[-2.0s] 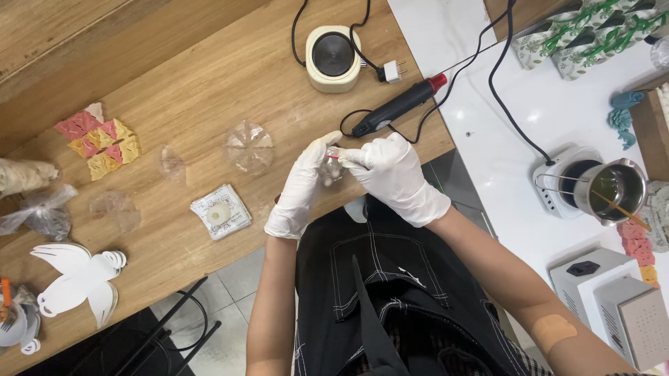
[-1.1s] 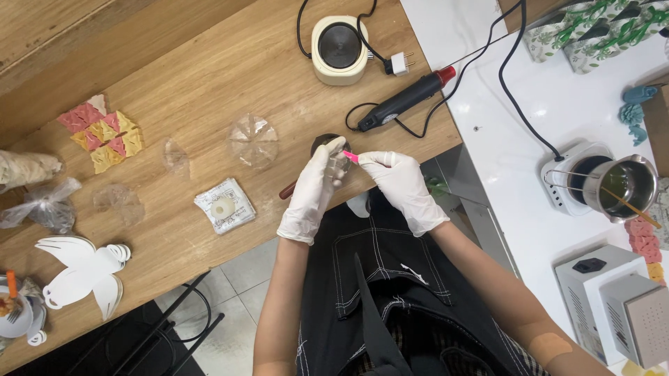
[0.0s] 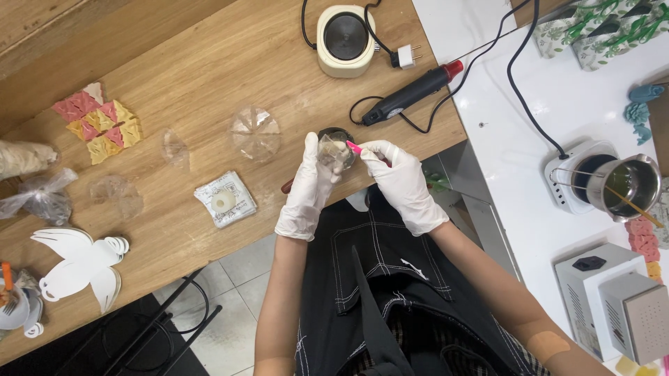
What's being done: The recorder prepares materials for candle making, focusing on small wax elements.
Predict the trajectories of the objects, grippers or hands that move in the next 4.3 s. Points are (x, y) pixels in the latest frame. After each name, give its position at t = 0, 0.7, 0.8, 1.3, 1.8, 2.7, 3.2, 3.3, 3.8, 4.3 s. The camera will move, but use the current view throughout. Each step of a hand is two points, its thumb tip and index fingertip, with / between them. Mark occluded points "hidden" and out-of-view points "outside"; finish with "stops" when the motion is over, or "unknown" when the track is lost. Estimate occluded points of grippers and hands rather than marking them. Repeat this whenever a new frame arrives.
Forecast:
pink craft knife: (355, 149) (337, 154) (338, 156) (334, 162) (332, 165) (331, 168) (334, 162) (337, 159) stops
left hand: (305, 136)/(340, 149) (318, 134)/(344, 136) (316, 132)/(344, 132) (317, 134)/(340, 134) (319, 141)/(340, 144) (320, 146)/(341, 149) (324, 141)/(340, 140) (330, 142)/(341, 140) (319, 142)/(340, 139) (313, 146)/(329, 136)
right hand: (364, 154)/(360, 152) (347, 160)/(346, 152) (346, 160)/(352, 156) (346, 169)/(339, 160) (349, 176)/(337, 160) (343, 173)/(339, 166) (345, 170)/(339, 159) (344, 167)/(344, 157) (344, 164)/(346, 163) (340, 162)/(342, 162)

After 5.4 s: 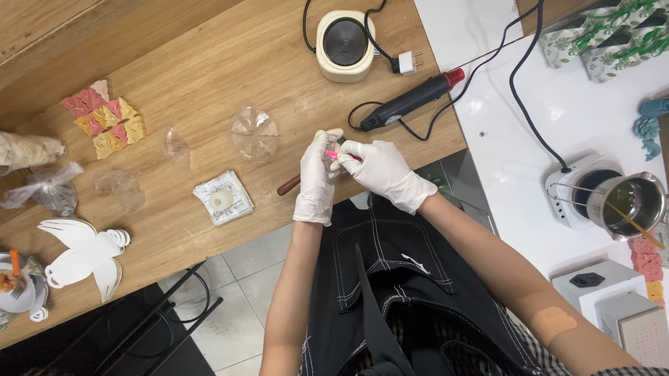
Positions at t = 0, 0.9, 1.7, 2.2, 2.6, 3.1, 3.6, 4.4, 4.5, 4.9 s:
pink craft knife: (333, 155) (334, 160) (339, 155) (343, 152) (348, 151) (362, 150) (351, 143) (335, 151) (330, 154) (340, 142)
left hand: (321, 134)/(338, 134) (326, 136)/(345, 139) (305, 144)/(322, 144) (313, 140)/(328, 144) (312, 139)/(324, 138) (312, 139)/(324, 138) (320, 137)/(328, 138) (324, 136)/(339, 137) (323, 135)/(339, 137) (321, 135)/(329, 131)
right hand: (339, 156)/(342, 159) (341, 163)/(343, 161) (347, 157)/(350, 157) (349, 155)/(347, 145) (362, 154)/(352, 143) (375, 154)/(366, 142) (360, 139)/(366, 140) (342, 159)/(342, 152) (339, 157)/(341, 154) (345, 145)/(349, 144)

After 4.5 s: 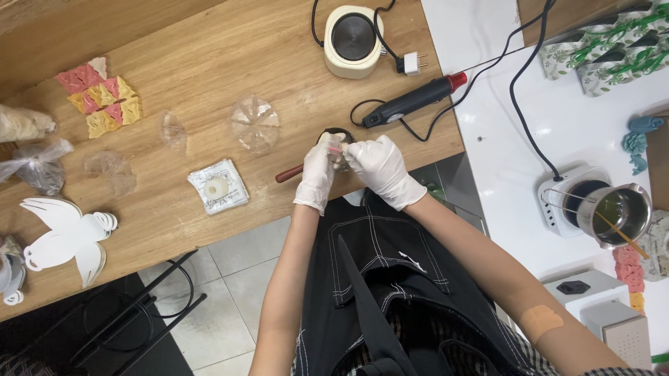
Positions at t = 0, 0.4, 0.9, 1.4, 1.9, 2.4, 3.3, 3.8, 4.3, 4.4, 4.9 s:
pink craft knife: (337, 150) (347, 139) (338, 146) (338, 144) (343, 145) (341, 150) (346, 150) (350, 145) (354, 140) (353, 135) (347, 135)
small clear plastic mold: (334, 151) (336, 147) (334, 147) (335, 145) (340, 143) (339, 142) (332, 141) (338, 137) (321, 133) (322, 130) hidden
left hand: (326, 133)/(342, 136) (325, 133)/(333, 129) (322, 131)/(331, 125) (326, 133)/(333, 126) (332, 137)/(339, 123) (331, 136)/(340, 123) (322, 134)/(325, 122) (335, 131)/(338, 126) (316, 125)/(322, 121) (314, 123)/(322, 120) (308, 145)/(291, 138)
right hand: (345, 154)/(347, 151) (353, 141)/(356, 142) (350, 149)/(350, 147) (348, 149)/(351, 146) (346, 148)/(349, 147) (351, 152)/(350, 147) (364, 158)/(352, 149) (365, 155)/(356, 146) (366, 152)/(359, 138) (364, 145)/(359, 134) (344, 138)/(342, 133)

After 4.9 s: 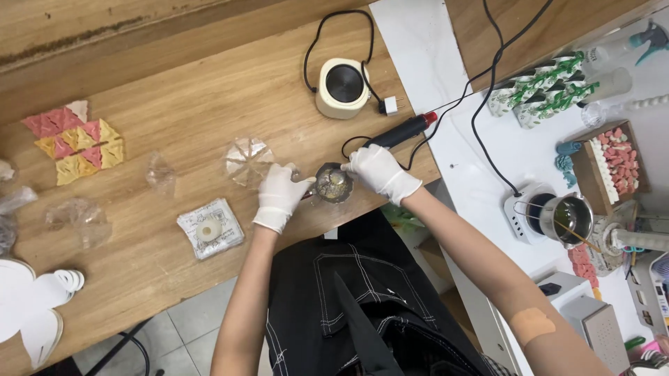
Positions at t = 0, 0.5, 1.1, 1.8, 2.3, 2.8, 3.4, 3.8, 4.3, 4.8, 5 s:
pink craft knife: (351, 170) (343, 170) hidden hidden (348, 184) (343, 182) (337, 179) (336, 175) (335, 175) (330, 174) (325, 179)
left hand: (314, 180)/(295, 175) (312, 209)/(302, 196) (316, 210)/(306, 201) (317, 212)/(305, 203) (317, 211)/(306, 200) (314, 210)/(301, 200) (304, 160)/(317, 153) (320, 165)/(326, 162) (318, 168)/(325, 161) (312, 164)/(323, 158) (314, 160)/(326, 159)
right hand: (349, 172)/(345, 169) (356, 170)/(355, 169) (338, 167)/(337, 163) (341, 172)/(354, 173) (373, 186)/(350, 177) (362, 177)/(356, 171) (348, 187)/(344, 177) (349, 184)/(345, 172) (342, 180)/(343, 177) (340, 179)/(336, 172) (336, 181)/(332, 176)

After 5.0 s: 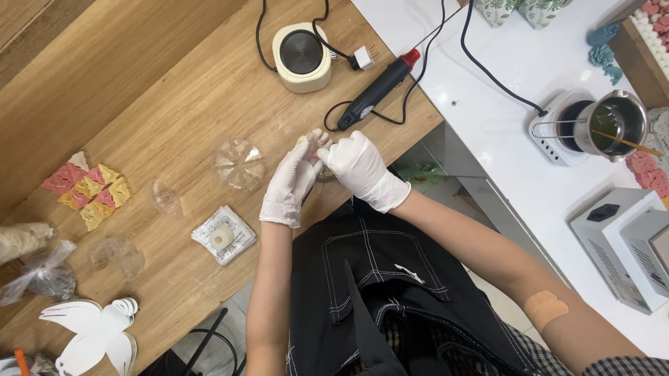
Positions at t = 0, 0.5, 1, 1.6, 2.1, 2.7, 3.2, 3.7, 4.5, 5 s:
pink craft knife: (315, 158) (321, 155) (316, 156) (336, 161) (351, 164) (319, 156) (313, 164) (319, 156) stops
left hand: (303, 139)/(318, 134) (296, 140)/(310, 131) (303, 139)/(320, 132) (333, 162)/(329, 138) (321, 150)/(324, 140) (293, 137)/(324, 131) (297, 138)/(325, 149) (290, 142)/(309, 126) (292, 145)/(319, 140) (289, 144)/(319, 139)
right hand: (326, 157)/(322, 152) (329, 158)/(330, 151) (324, 156)/(329, 155) (351, 169)/(345, 160) (367, 166)/(359, 159) (326, 155)/(325, 148) (325, 171)/(324, 160) (324, 159)/(338, 166) (328, 155)/(339, 158) (323, 153)/(339, 163)

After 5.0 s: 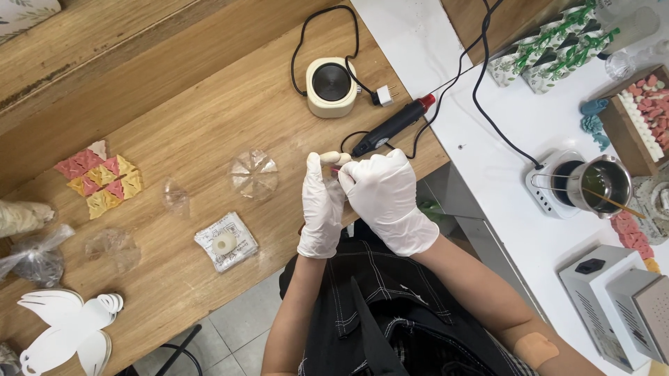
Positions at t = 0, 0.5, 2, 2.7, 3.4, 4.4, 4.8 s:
small clear plastic mold: (330, 172) (326, 174) (328, 175) (329, 170) (334, 165) (331, 161) (328, 158)
left hand: (308, 159)/(335, 158) (304, 162)/(333, 160) (308, 163)/(337, 162) (308, 153)/(339, 158) (314, 155)/(341, 150) (310, 145)/(341, 146) (308, 142)/(341, 144)
right hand: (340, 170)/(354, 181) (334, 171)/(344, 181) (338, 174)/(344, 181) (343, 167)/(349, 173) (348, 170)/(358, 178) (346, 173)/(350, 172) (355, 180)/(343, 160)

